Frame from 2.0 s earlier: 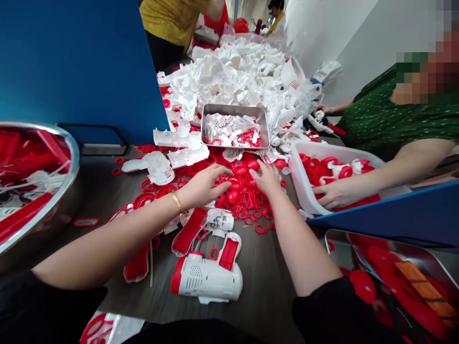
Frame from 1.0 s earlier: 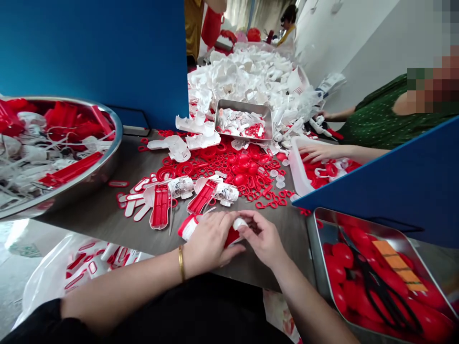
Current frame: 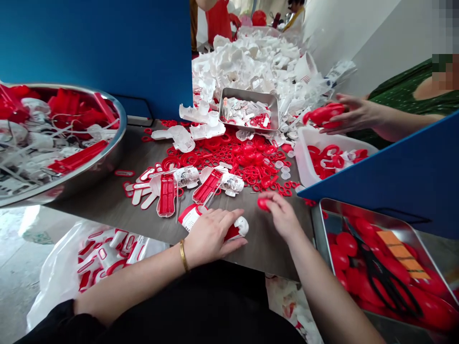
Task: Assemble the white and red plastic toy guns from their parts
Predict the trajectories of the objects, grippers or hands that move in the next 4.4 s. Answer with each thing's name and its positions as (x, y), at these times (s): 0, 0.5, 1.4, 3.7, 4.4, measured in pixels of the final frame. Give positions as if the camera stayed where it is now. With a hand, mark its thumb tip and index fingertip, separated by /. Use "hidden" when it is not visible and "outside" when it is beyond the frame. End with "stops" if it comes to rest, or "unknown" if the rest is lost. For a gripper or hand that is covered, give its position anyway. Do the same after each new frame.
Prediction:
white and red toy gun: (214, 223) (214, 226) (218, 228) (242, 230) (236, 244)
red domed end cap: (263, 204) (253, 215) (248, 233) (257, 228) (253, 245)
left hand: (246, 240)/(242, 213) (247, 250)/(243, 221) (252, 249)/(245, 222) (258, 262)/(256, 211) (258, 263)/(257, 227)
right hand: (260, 197)/(255, 195) (251, 221)/(250, 210) (249, 238)/(250, 223) (258, 207)/(253, 205) (253, 208)/(235, 210)

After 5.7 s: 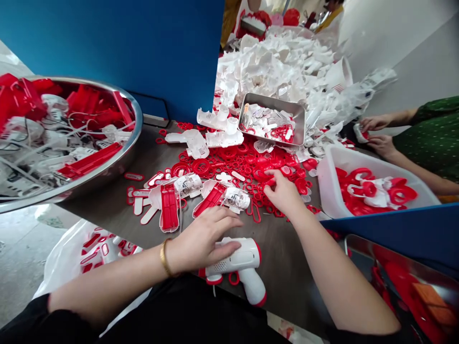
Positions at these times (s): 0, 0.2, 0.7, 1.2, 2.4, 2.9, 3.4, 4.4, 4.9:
white and red toy gun: (235, 258) (232, 262) (240, 259) (243, 261) (243, 261) (243, 261) (243, 261) (245, 264) (243, 261)
red domed end cap: (259, 252) (261, 254) (266, 259) (269, 261) (269, 261) (269, 261) hidden hidden hidden
red top trim strip: (269, 183) (240, 240) (245, 242) (258, 239) stops
red and white oval side plate: hidden hidden hidden hidden (287, 211) (278, 217) (267, 271) (251, 260) (251, 262)
left hand: (238, 247)/(243, 228) (223, 280)/(227, 235) (228, 275)/(235, 242) (237, 173)/(238, 174) (287, 212)/(293, 219) (286, 229)/(289, 232) (263, 250)/(259, 270) (248, 264)/(239, 243) (245, 265)/(238, 243)
right hand: (267, 188)/(265, 179) (241, 231)/(242, 230) (250, 222)/(247, 223) (258, 202)/(256, 200) (287, 220)/(287, 217) (276, 221)/(277, 211) (276, 292)/(276, 285) (249, 257)/(246, 262) (261, 266)/(266, 258)

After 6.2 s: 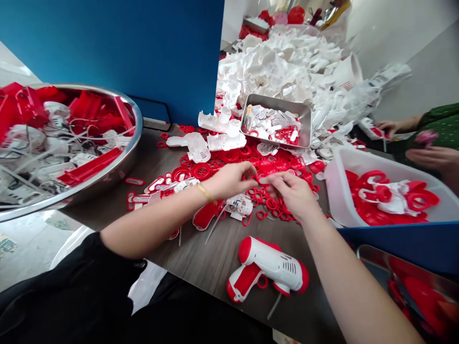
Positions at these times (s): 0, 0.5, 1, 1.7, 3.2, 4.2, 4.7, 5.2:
white and red toy gun: (268, 266) (268, 266) (268, 266) (268, 266) (261, 270) (178, 286) (51, 342) (61, 278)
red top trim strip: (268, 244) (268, 244) (268, 244) hidden hidden (199, 260) hidden hidden
red and white oval side plate: hidden hidden (150, 194) (227, 256) (265, 271) hidden hidden hidden
small white oval insert: (264, 181) (271, 214) (274, 211) (278, 206) stops
left hand: (257, 186)/(256, 182) (246, 224)/(252, 203) (152, 197)/(154, 190) (227, 243)/(232, 241) (260, 269)/(264, 251) (178, 316)/(182, 261) (59, 334)/(41, 325) (72, 278)/(78, 285)
right hand: (265, 178)/(264, 183) (272, 209)/(275, 218) unknown

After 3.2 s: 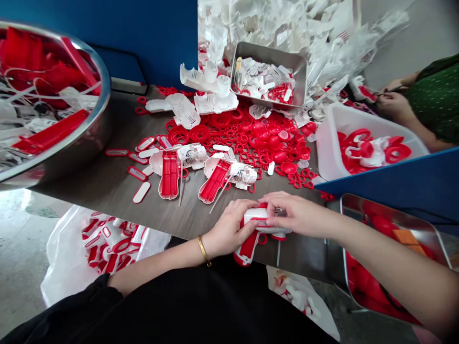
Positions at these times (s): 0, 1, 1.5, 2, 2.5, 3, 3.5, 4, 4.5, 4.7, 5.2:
white and red toy gun: (258, 222) (181, 236) (61, 300) (58, 254) hidden hidden hidden hidden hidden hidden hidden
open toy gun half with motor and red battery box: (226, 178) (226, 178) (226, 178) (226, 178) (226, 178) (239, 190) (254, 200) stops
left hand: (257, 221)/(260, 207) (184, 260)/(182, 217) (67, 295)/(43, 289) (69, 253)/(79, 259) (177, 209)/(188, 202) (238, 194)/(247, 181) (293, 163)/(296, 155) (262, 138)/(266, 128) (233, 177)/(238, 171) (235, 170)/(238, 170) (257, 152)/(257, 154)
right hand: (266, 221)/(272, 222) (257, 191)/(255, 192) (242, 225)/(239, 218) (220, 213)/(220, 209) (212, 207)/(212, 201) (232, 231)/(225, 232) (298, 167)/(309, 152) (272, 159)/(274, 146) (262, 230)/(252, 231) (248, 240)/(237, 239) (280, 216)/(276, 210)

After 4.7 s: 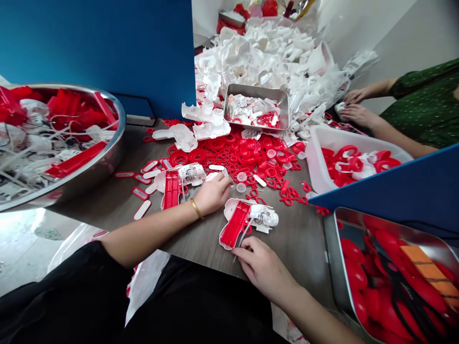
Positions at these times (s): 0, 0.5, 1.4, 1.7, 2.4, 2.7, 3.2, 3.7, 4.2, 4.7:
small translucent round cap: hidden (245, 171) (237, 219) (237, 225) (237, 231) (240, 225) (260, 225) (266, 227) (260, 236) (257, 235)
left hand: (229, 188)/(232, 187) (248, 171)/(249, 172) (239, 223)/(240, 211) (243, 234)/(240, 219) (245, 246)/(242, 224) (241, 225)/(243, 224) (261, 225)/(260, 227) (267, 249)/(269, 220) (256, 235)/(262, 213) (254, 236)/(259, 214)
right hand: (243, 258)/(232, 257) (270, 230)/(264, 224) (253, 219)/(250, 220) (249, 224)/(246, 224) unknown

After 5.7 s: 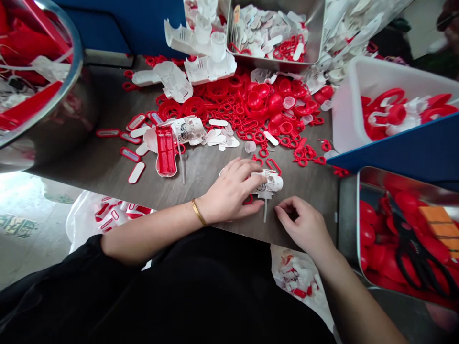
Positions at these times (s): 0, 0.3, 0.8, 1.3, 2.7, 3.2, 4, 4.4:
open toy gun half with motor and red battery box: (257, 184) (256, 181) (255, 184) (237, 181) stops
white toy gun cover shell: hidden hidden hidden hidden outside (270, 58) (250, 172) (253, 176)
left hand: (262, 201)/(266, 180) (257, 197)/(258, 193) (256, 197)/(255, 194) (205, 72)/(195, 47) (248, 69)/(243, 53) (274, 42)/(274, 47) (242, 179)/(253, 157) (250, 186)/(247, 164)
right hand: (275, 203)/(275, 207) (260, 208)/(262, 218) (289, 152)/(283, 169) (273, 116)/(272, 124) outside (292, 75)/(274, 36) (269, 183)/(264, 160) (281, 184)/(279, 176)

